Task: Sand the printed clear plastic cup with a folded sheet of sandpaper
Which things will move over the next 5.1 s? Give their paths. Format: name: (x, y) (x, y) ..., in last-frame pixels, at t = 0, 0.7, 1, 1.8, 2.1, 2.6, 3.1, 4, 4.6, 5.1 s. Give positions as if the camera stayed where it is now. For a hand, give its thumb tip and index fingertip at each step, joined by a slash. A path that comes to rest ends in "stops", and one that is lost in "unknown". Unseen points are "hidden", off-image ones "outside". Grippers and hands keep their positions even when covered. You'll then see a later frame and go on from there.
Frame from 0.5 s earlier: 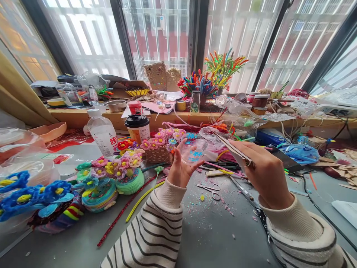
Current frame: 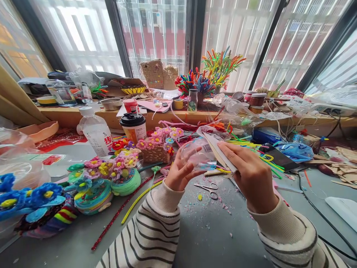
clear plastic cup with blue print: (197, 154) (193, 160) (194, 165) (196, 170) (195, 171) (193, 169) (192, 170) (198, 169) stops
folded sheet of sandpaper: (220, 153) (220, 158) (216, 162) (216, 162) (216, 164) (215, 165) (213, 168) (213, 161) stops
left hand: (195, 163)/(191, 143) (188, 161)/(188, 144) (185, 153)/(188, 150) (189, 158)/(195, 155) (188, 157)/(196, 156) (188, 156)/(193, 156) (188, 158)/(193, 155) (189, 158)/(194, 156) stops
right hand: (238, 159)/(221, 144) (230, 165)/(218, 154) (227, 167)/(214, 159) (223, 169)/(212, 160) (226, 167)/(214, 158) (223, 168)/(212, 158) (223, 170)/(212, 160) (222, 167)/(212, 157) stops

